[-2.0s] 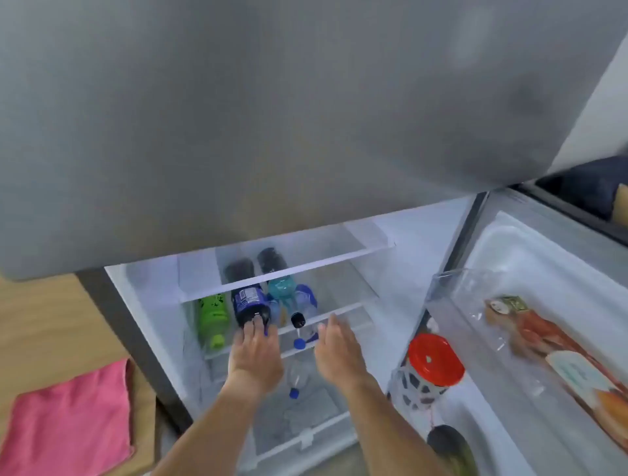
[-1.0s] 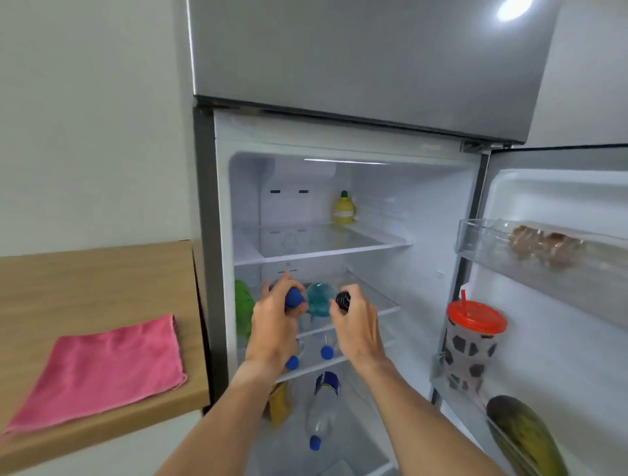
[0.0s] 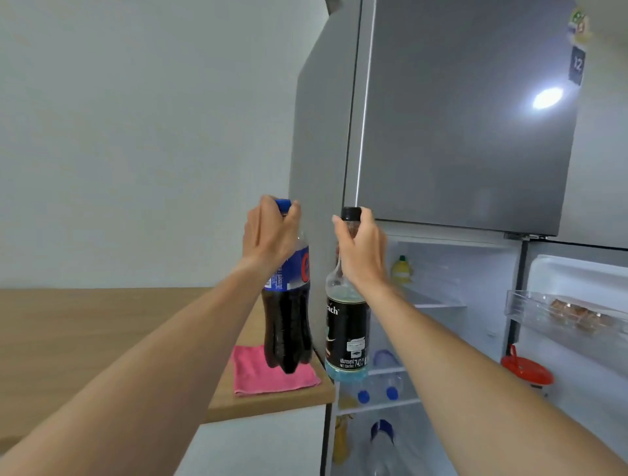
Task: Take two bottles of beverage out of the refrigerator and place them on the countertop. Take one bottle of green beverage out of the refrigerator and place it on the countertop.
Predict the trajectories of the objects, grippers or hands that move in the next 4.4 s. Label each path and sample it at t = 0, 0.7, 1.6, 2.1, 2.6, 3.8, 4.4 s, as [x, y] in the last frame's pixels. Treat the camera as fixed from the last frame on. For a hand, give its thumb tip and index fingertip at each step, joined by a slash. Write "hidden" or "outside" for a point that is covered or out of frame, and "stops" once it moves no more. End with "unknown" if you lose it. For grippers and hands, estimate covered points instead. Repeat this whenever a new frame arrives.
cola bottle with blue cap: [287, 290] [211, 287] [209, 275] stops
clear bottle with black label: [348, 304] [246, 287] stops
green beverage bottle: [331, 343] [331, 343] [331, 343] [331, 343] [389, 337] [413, 352] [295, 306]
left hand: [292, 201]/[287, 214] [222, 219]/[215, 228] [305, 296]/[298, 276] [377, 363]/[370, 366] [363, 373]/[347, 361] [381, 379]/[370, 367] [233, 356]/[224, 357]
right hand: [337, 215]/[343, 222] [240, 227]/[244, 227] [340, 310]/[341, 287] [420, 368]/[428, 360] [388, 357]/[404, 345] [408, 306]/[420, 311] [301, 240]/[311, 249]

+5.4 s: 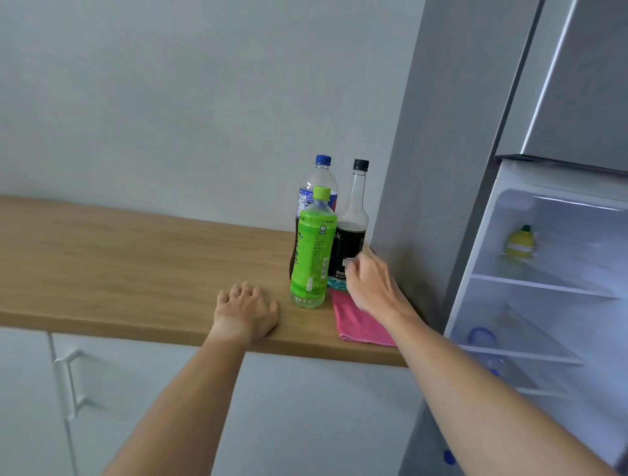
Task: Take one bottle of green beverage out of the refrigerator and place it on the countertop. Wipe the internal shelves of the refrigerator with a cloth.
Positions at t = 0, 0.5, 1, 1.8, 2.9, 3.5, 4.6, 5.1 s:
pink cloth: [361, 322] [377, 325] [428, 370] [555, 365] [490, 316] [491, 332] [493, 312] [521, 331]
left hand: [273, 298]/[256, 296] [287, 314]/[269, 310] [373, 374]/[357, 331] [489, 331]/[475, 321] [452, 312]/[444, 301] [452, 312]/[444, 302] [452, 312]/[441, 299] [452, 313]/[439, 308]
right hand: [350, 259]/[354, 270] [338, 317]/[355, 301] [428, 376]/[425, 345] [566, 355]/[568, 351] [487, 303]/[482, 308] [476, 321]/[474, 313] [479, 301]/[486, 297] [511, 323]/[517, 319]

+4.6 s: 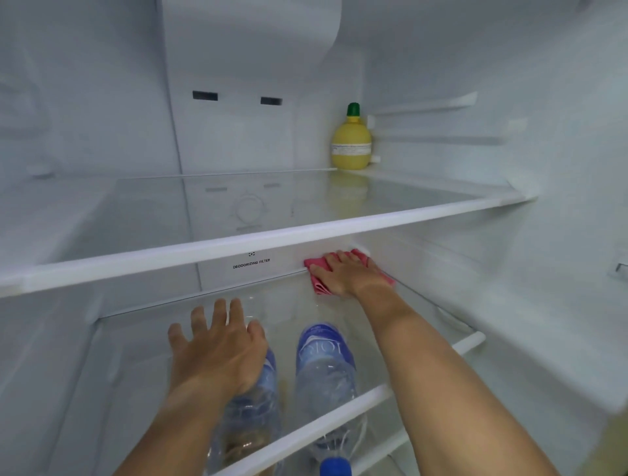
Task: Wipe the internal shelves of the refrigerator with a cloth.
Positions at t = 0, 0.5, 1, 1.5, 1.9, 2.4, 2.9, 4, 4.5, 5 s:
pink cloth: [341, 272] [384, 299] [377, 341] [315, 410] [298, 330] [250, 297] [378, 295] [409, 377] [344, 416] [258, 467]
left hand: [251, 318]/[234, 292] [248, 325]/[233, 312] [176, 375]/[142, 359] [173, 375]/[138, 347] [170, 373]/[139, 343] [165, 371]/[126, 345] [167, 371]/[127, 352] [148, 432]/[115, 425] [147, 446]/[120, 439] [176, 441]/[175, 428]
right hand: [313, 265]/[328, 252] [363, 295]/[374, 278] [330, 343]/[344, 307] [271, 416]/[277, 350] [255, 331]/[267, 299] [231, 300]/[228, 279] [362, 295]/[351, 276] [376, 371]/[374, 328] [313, 407]/[290, 361] outside/[215, 404]

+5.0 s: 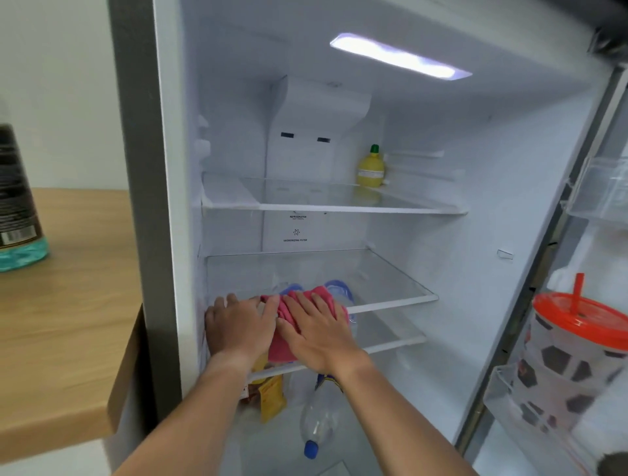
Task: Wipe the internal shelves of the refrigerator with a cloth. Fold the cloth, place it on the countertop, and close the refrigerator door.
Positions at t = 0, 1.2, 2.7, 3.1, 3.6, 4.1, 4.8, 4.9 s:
pink cloth: [302, 319] [331, 328] [288, 396] outside hidden hidden hidden hidden
left hand: [271, 296]/[261, 303] [274, 323]/[262, 296] [292, 339]/[289, 303] [304, 341]/[310, 350] [225, 303]/[223, 316] outside outside outside
right hand: [279, 317]/[282, 294] [334, 307]/[376, 297] [314, 345]/[334, 344] [316, 389]/[344, 375] [359, 399]/[380, 341] [64, 286]/[82, 266] [41, 310]/[42, 259] [39, 330]/[46, 290]

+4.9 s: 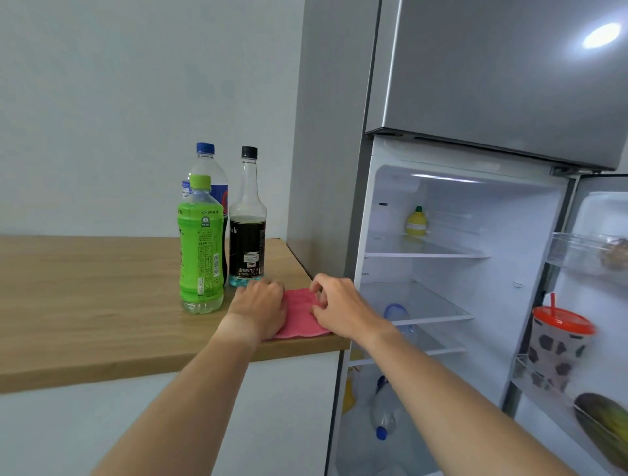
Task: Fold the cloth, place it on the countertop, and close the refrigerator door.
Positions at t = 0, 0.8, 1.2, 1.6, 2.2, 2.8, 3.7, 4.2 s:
pink cloth: [297, 313] [287, 330] stops
lower refrigerator door: [579, 329] [579, 329] [579, 329] outside outside [540, 400] [483, 387] [476, 384]
left hand: [281, 297]/[277, 292] [374, 368]/[335, 314] [374, 369]/[334, 311] [372, 359]/[336, 316] [310, 310]/[300, 295] [293, 321]/[276, 302] [289, 338]/[280, 311] [289, 336]/[280, 310]
right hand: [311, 307]/[309, 292] [537, 412]/[585, 395] [557, 450]/[612, 439] [504, 436]/[546, 412] [378, 346]/[411, 306] [339, 307]/[350, 265] [360, 284]/[376, 231] [367, 288]/[377, 234]

